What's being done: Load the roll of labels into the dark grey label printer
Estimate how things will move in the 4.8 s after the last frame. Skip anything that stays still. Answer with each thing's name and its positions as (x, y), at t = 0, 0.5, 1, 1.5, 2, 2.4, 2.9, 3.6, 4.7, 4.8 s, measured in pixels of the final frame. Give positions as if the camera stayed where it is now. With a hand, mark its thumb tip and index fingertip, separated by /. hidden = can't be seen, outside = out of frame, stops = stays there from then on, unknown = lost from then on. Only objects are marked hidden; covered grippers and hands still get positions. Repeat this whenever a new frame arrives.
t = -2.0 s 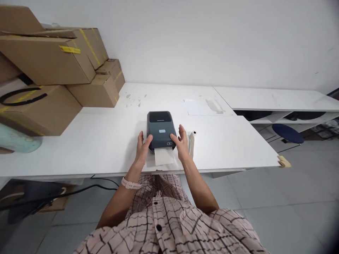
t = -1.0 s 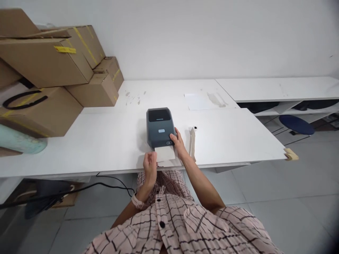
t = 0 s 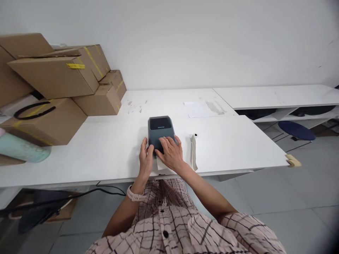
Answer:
dark grey label printer: (161, 134) (162, 135) (162, 133) (161, 126) (161, 125) stops
large wide white label roll: hidden hidden hidden (161, 131) (158, 132) (176, 119) (179, 124) stops
small narrow white label roll: (195, 136) (195, 136) (195, 136) (195, 136) (195, 136) (195, 136) (195, 136) (162, 130) (160, 136) (160, 135)
left hand: (151, 144)/(147, 137) (149, 145)/(148, 139) (145, 138)/(147, 132) (153, 136)/(150, 133) (152, 137)/(152, 133) (152, 136)/(152, 133) (152, 136)/(151, 133) (152, 136)/(151, 132) (154, 135)/(151, 132) (155, 135)/(152, 131)
right hand: (155, 148)/(157, 139) (178, 144)/(180, 135) (180, 136)/(177, 128) (162, 99)/(172, 85) (159, 138)/(151, 123) (181, 126)/(173, 107) (189, 129)/(187, 117) (161, 133)/(155, 129) (156, 154)/(153, 148) (155, 163)/(153, 148)

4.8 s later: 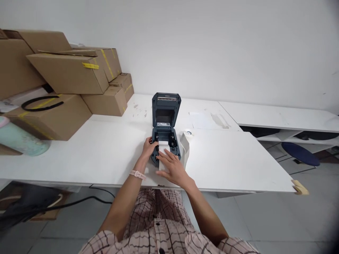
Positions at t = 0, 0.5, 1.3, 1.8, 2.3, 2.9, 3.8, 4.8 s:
dark grey label printer: (165, 131) (165, 130) (165, 132) (166, 139) (166, 143) (166, 143) (166, 141) (165, 130)
left hand: (158, 142)/(155, 138) (160, 142)/(156, 137) (165, 160)/(154, 148) (167, 166)/(151, 152) (158, 149)/(152, 143) (157, 159)/(152, 158) (151, 155)/(149, 149) (158, 143)/(156, 134)
right hand: (156, 173)/(155, 157) (159, 175)/(156, 157) (174, 133)/(171, 117) (183, 111)/(176, 106) unknown

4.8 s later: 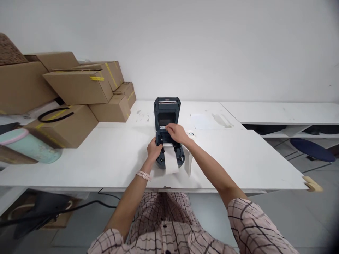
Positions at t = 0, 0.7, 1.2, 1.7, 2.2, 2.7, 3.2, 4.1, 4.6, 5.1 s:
dark grey label printer: (168, 132) (168, 134) (167, 134) (167, 133) (167, 132) (167, 133) (167, 133) (168, 133) (169, 138) (170, 144)
large wide white label roll: (191, 135) (191, 135) (191, 135) (190, 136) (167, 137) (165, 142) (167, 141) (167, 141) (167, 141) hidden
small narrow white label roll: (167, 145) (198, 147) (200, 150) stops
right hand: (169, 128)/(164, 126) (199, 152)/(190, 146) (201, 155)/(198, 147) (190, 142)/(187, 134) (174, 145)/(168, 135) (169, 148)/(163, 139) (165, 163)/(163, 153) (177, 131)/(177, 117) (185, 112)/(177, 108) (178, 149)/(183, 140)

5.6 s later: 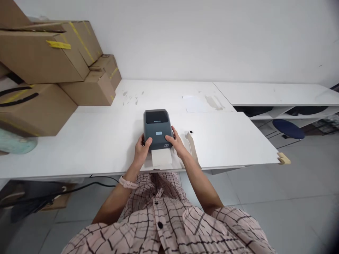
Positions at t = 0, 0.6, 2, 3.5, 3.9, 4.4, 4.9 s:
dark grey label printer: (158, 129) (157, 131) (157, 129) hidden (157, 117) stops
large wide white label roll: hidden hidden hidden (153, 126) (183, 114) (179, 121) (179, 121)
small narrow white label roll: (190, 133) (190, 133) (190, 133) (190, 133) (190, 133) (190, 133) (166, 120)
left hand: (151, 139)/(146, 134) (161, 157)/(158, 164) (146, 144)/(142, 134) unknown
right hand: (166, 135)/(172, 126) (165, 138)/(171, 124) (163, 147)/(174, 133) (158, 134)/(148, 118) (182, 119)/(180, 107) (191, 131)/(187, 122) (168, 127)/(162, 121)

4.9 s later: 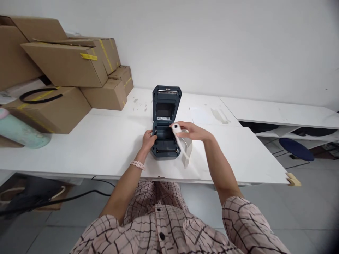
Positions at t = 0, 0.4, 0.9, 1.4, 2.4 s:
small narrow white label roll: (176, 128) (162, 137) (163, 138) stops
right hand: (178, 135)/(172, 129) (164, 139)/(158, 134) (165, 146)/(161, 142) (157, 171)/(157, 149) (165, 166)/(158, 150)

